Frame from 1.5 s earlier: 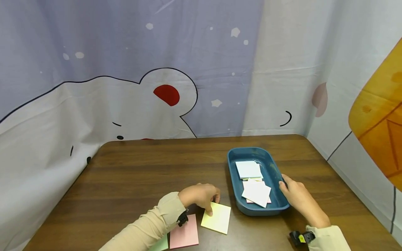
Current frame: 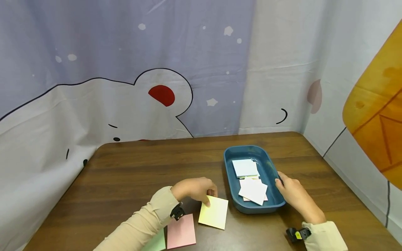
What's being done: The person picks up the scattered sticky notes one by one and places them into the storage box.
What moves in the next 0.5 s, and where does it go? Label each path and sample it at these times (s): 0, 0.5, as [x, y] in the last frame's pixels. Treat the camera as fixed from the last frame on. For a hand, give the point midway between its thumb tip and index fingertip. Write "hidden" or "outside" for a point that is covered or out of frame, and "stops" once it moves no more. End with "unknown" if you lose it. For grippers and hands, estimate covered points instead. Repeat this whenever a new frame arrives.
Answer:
yellow sticky note pad: [214, 212] [222, 196]
left hand: [212, 201] [221, 186]

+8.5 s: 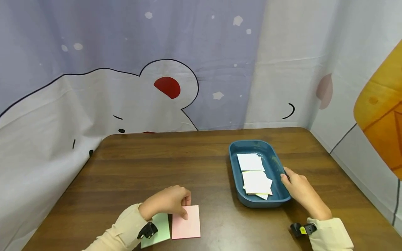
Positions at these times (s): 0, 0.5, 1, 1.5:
pink sticky note pad: [186, 222] [190, 216] [210, 194] hidden
left hand: [187, 212] [193, 203] [211, 182] unknown

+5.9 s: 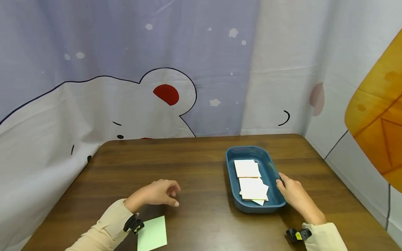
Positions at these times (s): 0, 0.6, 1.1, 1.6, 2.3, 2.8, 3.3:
green sticky note pad: [152, 234] [152, 234] [153, 233] [153, 232] [169, 213] [205, 189] hidden
left hand: [180, 197] [157, 222] [157, 224] [158, 223] [177, 199] [208, 176] unknown

